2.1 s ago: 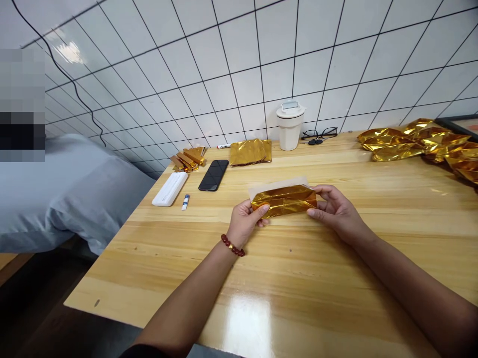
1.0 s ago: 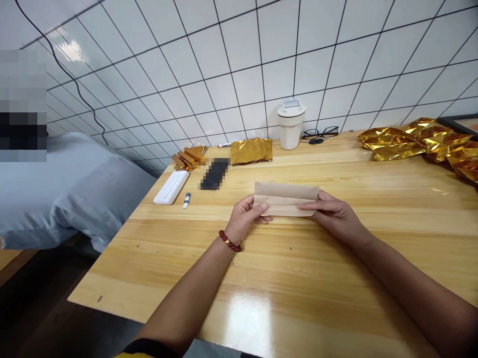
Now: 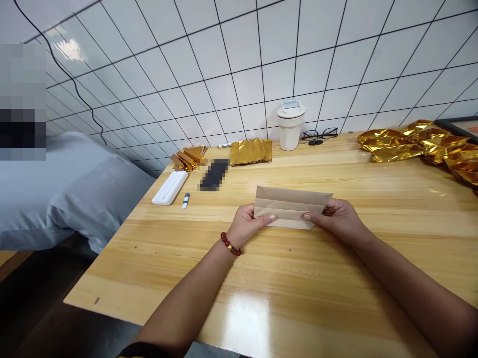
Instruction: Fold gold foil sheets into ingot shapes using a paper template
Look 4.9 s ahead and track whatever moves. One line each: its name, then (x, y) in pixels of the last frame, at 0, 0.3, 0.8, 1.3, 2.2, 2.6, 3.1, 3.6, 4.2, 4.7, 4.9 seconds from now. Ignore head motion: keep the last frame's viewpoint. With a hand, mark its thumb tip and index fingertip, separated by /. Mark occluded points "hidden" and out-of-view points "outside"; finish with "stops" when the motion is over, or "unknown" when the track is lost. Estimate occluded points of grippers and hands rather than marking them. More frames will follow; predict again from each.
creased gold foil sheet with tan back: (291, 207) (290, 206) (292, 194) (303, 191) (296, 189) (291, 189) (293, 193) (296, 185) (299, 191) stops
left hand: (277, 218)/(275, 211) (274, 213)/(273, 213) (297, 215)/(292, 201) (304, 197)/(301, 193) (304, 194)/(309, 196) (293, 194)/(291, 185) (272, 188)/(275, 180) (271, 186)/(277, 180) (267, 185)/(276, 180) (264, 184)/(275, 179) (280, 186)/(283, 183)
right hand: (306, 217)/(301, 207) (305, 219)/(297, 214) (303, 214)/(308, 221) (308, 208)/(303, 203) (309, 203)/(306, 211) (310, 203)/(318, 220) (307, 208)/(318, 226) (321, 191)/(316, 201) (310, 200)/(313, 211) (312, 199)/(309, 204) (312, 201)/(308, 203)

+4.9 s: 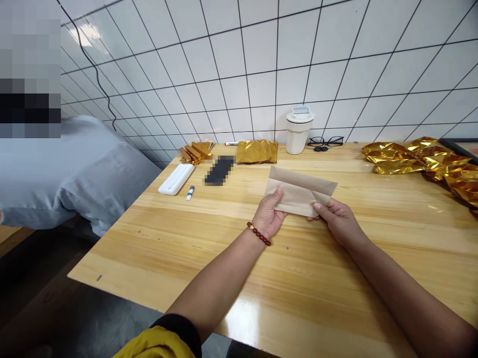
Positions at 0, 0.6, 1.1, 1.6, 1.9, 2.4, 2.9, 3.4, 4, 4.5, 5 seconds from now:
creased gold foil sheet with tan back: (300, 192) (306, 194) (305, 196) (301, 188) (300, 183) (299, 189) (297, 194) (304, 190) (295, 184) (298, 187) (302, 187)
left hand: (284, 187)/(287, 184) (288, 192)/(288, 190) (287, 192)/(287, 187) (276, 189)/(276, 183) (281, 192)/(279, 188) (276, 191)/(276, 184) (263, 182)/(275, 180) (287, 194)/(285, 186) (282, 189)/(285, 192) (292, 198)/(287, 194) (299, 211)/(297, 193)
right hand: (313, 204)/(308, 205) (310, 207)/(306, 199) (307, 208)/(305, 195) (318, 198)/(317, 196) (337, 189)/(334, 190) (324, 205)/(328, 177) (322, 199)/(319, 198) (330, 190)/(330, 199) (323, 199)/(322, 193) (330, 194)/(323, 198) (322, 196)/(324, 192)

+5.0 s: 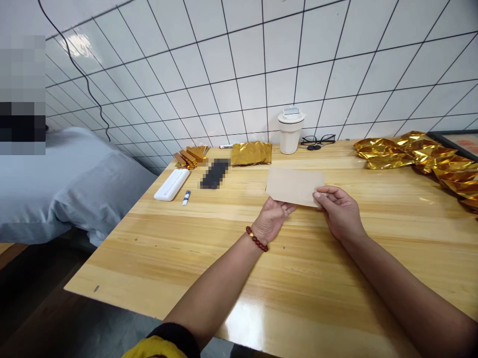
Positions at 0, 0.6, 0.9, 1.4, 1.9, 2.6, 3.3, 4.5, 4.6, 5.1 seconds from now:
creased gold foil sheet with tan back: (295, 187) (294, 192) (295, 194) (292, 201) (300, 221) (294, 248) (295, 229) (292, 217) stops
left hand: (293, 211)/(291, 192) (288, 196)/(283, 186) (280, 192)/(274, 187) (305, 220)/(297, 199) (308, 244)/(291, 216) (304, 280)/(288, 247) (307, 240)/(293, 216) (300, 223)/(293, 208) (300, 224)/(293, 209) (298, 221)/(283, 204)
right hand: (315, 194)/(318, 191) (307, 201)/(304, 195) (312, 196)/(311, 187) (299, 205)/(297, 189) (303, 229)/(307, 210) (303, 252)/(305, 227) (297, 237)/(294, 216) (294, 222)/(291, 205) (294, 223)/(290, 206) (295, 222)/(294, 204)

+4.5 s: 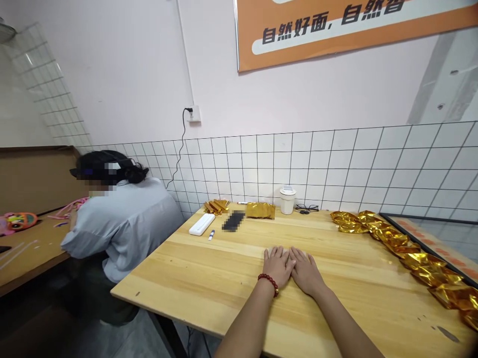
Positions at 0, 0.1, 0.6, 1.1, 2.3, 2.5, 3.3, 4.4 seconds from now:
creased gold foil sheet with tan back: (290, 261) (289, 264) (288, 261) (289, 260) (296, 261) (296, 261) (293, 261) (289, 246)
left hand: (295, 263)/(291, 254) (295, 263)/(291, 255) (294, 261)/(284, 250) (293, 260)/(283, 250) (296, 263)/(284, 249) (296, 263)/(284, 249) (281, 258)/(276, 245) (286, 249)/(272, 233)
right hand: (292, 265)/(289, 253) (291, 265)/(289, 253) (292, 265)/(292, 253) (293, 262)/(293, 252) (304, 256)/(311, 250) (308, 256)/(313, 248) (306, 257)/(307, 248) (304, 247)/(304, 250)

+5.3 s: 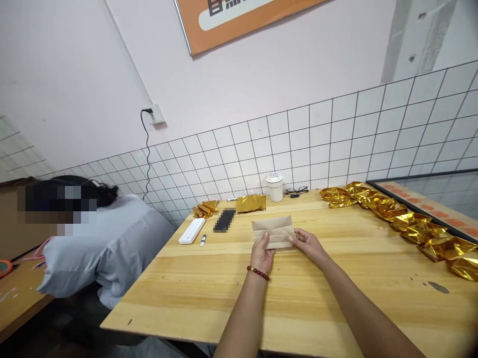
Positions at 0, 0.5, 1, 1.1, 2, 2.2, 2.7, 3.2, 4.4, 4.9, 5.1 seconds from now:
creased gold foil sheet with tan back: (273, 234) (281, 237) (279, 232) (278, 233) (278, 230) (281, 229) (278, 224) (278, 228) (279, 230) (282, 235) (280, 239)
left hand: (268, 232)/(267, 228) (273, 233)/(273, 229) (271, 233)/(268, 227) (275, 235)/(270, 228) (267, 232)/(265, 232) (271, 234)/(268, 236) (269, 234)/(265, 230) (268, 235)/(263, 233) (267, 232)/(265, 232) (265, 232)/(261, 233) (262, 232)/(258, 232)
right hand: (289, 238)/(286, 233) (292, 238)/(287, 229) (290, 241)/(287, 232) (289, 243)/(285, 236) (296, 231)/(296, 230) (302, 227)/(301, 227) (295, 234)/(295, 232) (290, 237)/(290, 239) (293, 234)/(291, 236) (295, 237)/(291, 230) (293, 240)/(289, 233)

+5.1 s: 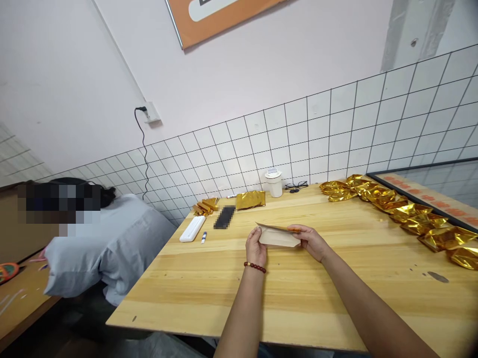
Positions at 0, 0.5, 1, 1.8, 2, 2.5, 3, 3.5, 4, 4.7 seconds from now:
creased gold foil sheet with tan back: (279, 235) (270, 234) (267, 236) (278, 236) (280, 234) (274, 231) (278, 236) stops
flat gold foil sheet with tan back: (250, 200) (250, 200) (250, 200) (250, 200) (250, 200) (250, 200) (250, 200) (250, 200) (251, 194) (252, 185)
left hand: (261, 227)/(258, 228) (266, 228)/(267, 224) (261, 225)/(264, 222) (264, 225)/(264, 226) (266, 226)/(264, 228) (278, 230)/(276, 229) (268, 227)/(266, 225) (266, 208)/(265, 206) unknown
right hand: (293, 235)/(288, 228) (285, 245)/(278, 233) (282, 248)/(277, 245) (289, 232)/(294, 235) (293, 227)/(297, 229) (286, 236)/(293, 236) (291, 242)/(294, 239) (291, 242)/(291, 239) stops

